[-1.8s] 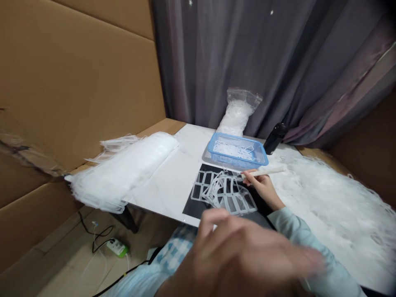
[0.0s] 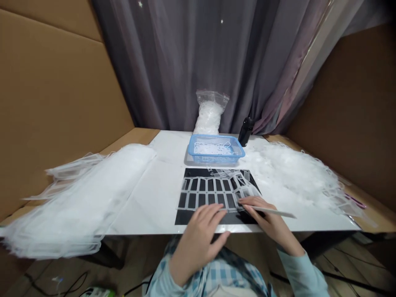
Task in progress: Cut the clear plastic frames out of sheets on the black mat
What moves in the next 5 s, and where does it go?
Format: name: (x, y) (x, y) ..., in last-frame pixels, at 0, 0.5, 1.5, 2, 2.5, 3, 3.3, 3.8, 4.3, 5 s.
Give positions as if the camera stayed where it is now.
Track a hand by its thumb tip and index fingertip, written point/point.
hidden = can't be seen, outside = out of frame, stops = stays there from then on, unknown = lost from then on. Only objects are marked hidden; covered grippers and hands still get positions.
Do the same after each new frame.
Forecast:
white craft knife: (267, 210) (289, 212) (268, 218) (301, 218) (309, 223) (288, 222) (276, 220) (338, 223) (278, 222) (334, 222)
left hand: (226, 232)/(228, 212) (239, 234)/(240, 215) (224, 229)/(241, 211) (225, 227)/(242, 210) (225, 228)/(241, 208) (232, 228)/(244, 221) (231, 228)/(244, 222) stops
right hand: (247, 208)/(241, 206) (266, 196)/(259, 191) (250, 209)/(241, 205) (273, 202)/(265, 196) (281, 201)/(274, 194) (259, 217)/(252, 212) (257, 219)/(249, 220) (305, 200)/(298, 196) (259, 221)/(251, 222) (301, 201)/(293, 197)

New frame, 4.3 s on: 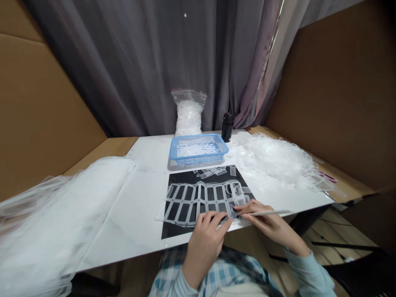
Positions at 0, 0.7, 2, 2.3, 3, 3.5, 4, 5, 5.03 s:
white craft knife: (264, 214) (311, 203) (317, 203) (291, 209) (267, 215) (259, 213) (259, 213) (296, 202) (293, 203)
left hand: (220, 230)/(233, 221) (219, 230)/(231, 221) (226, 229)/(238, 219) (215, 229)/(220, 208) (222, 229)/(231, 211) (218, 229)/(231, 219) (215, 229)/(231, 219) (214, 230)/(228, 217) (214, 229)/(226, 216)
right hand: (246, 216)/(239, 219) (282, 189)/(275, 186) (286, 188)/(279, 185) (261, 203)/(255, 203) (242, 215)/(236, 213) (241, 216)/(234, 217) (241, 216)/(235, 218) (272, 192)/(267, 192) (269, 195)/(264, 196)

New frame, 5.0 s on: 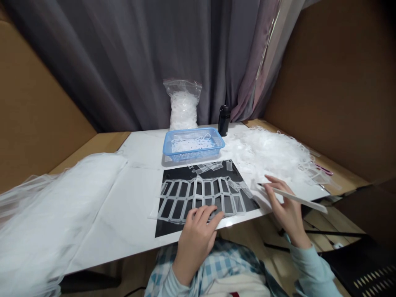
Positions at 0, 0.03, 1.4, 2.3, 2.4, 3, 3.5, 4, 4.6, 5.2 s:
white craft knife: (293, 197) (290, 198) (263, 232) (269, 215) (269, 214) (269, 223) (266, 218) (285, 209) (268, 212) (261, 235)
left hand: (210, 226)/(224, 213) (210, 225)/(222, 212) (224, 224)/(236, 215) (221, 224)/(236, 216) (222, 224)/(236, 216) (226, 223)/(237, 216) (221, 224)/(235, 215) (219, 225)/(235, 217) (227, 213)/(229, 216) (224, 213)/(227, 215)
right hand: (269, 187)/(264, 187) (265, 191)/(260, 192) (243, 219)/(237, 221) (247, 215)/(243, 218) (247, 214)/(242, 218) (246, 219)/(239, 220) (245, 217)/(240, 219) (257, 196)/(249, 193) (244, 210)/(237, 213) (237, 221)/(229, 217)

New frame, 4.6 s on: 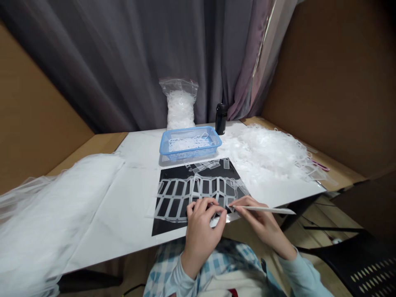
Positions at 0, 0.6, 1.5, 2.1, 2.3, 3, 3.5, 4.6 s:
white craft knife: (262, 209) (255, 231) (279, 193) (264, 210) (281, 222) (248, 225) (243, 224) (261, 209)
sheet of clear plastic frames: (196, 199) (196, 199) (196, 199) (191, 197) (188, 198) (190, 198) (190, 200) (204, 200)
left hand: (223, 210)/(225, 214) (220, 211)/(223, 213) (218, 212)/(220, 213) (195, 197)/(192, 201) (201, 199)/(196, 202) (205, 200)/(203, 203) (213, 207)/(210, 210) (215, 189)/(210, 193)
right hand: (239, 208)/(232, 210) (232, 218)/(224, 215) (254, 186)/(250, 189) (244, 211)/(237, 212) (251, 205)/(242, 196) (224, 211)/(237, 214) (223, 212)/(233, 212) (252, 200)/(258, 204)

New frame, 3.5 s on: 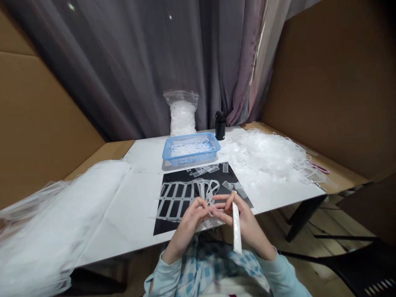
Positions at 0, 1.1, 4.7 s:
white craft knife: (236, 223) (257, 211) (181, 166)
sheet of clear plastic frames: (189, 201) (203, 202) (208, 194)
left hand: (209, 207)/(206, 211) (210, 190)/(206, 194) unknown
right hand: (217, 212)/(228, 212) (248, 201)/(254, 206) (165, 171)/(168, 175)

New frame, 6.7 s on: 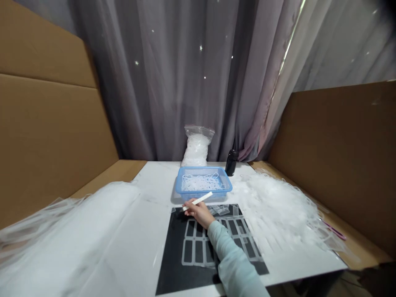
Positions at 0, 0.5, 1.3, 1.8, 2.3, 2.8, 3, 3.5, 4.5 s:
white craft knife: (198, 200) (199, 201) (200, 200) (202, 194) (207, 216) (207, 222) (208, 230) (207, 243) (224, 208)
right hand: (185, 202)/(186, 206) (187, 203)/(187, 206) (190, 201)/(188, 203) (186, 198)/(185, 200) (194, 225)/(193, 226) (193, 234)/(192, 235) (192, 239)/(188, 240) (189, 241)/(184, 241) (209, 206)/(207, 206)

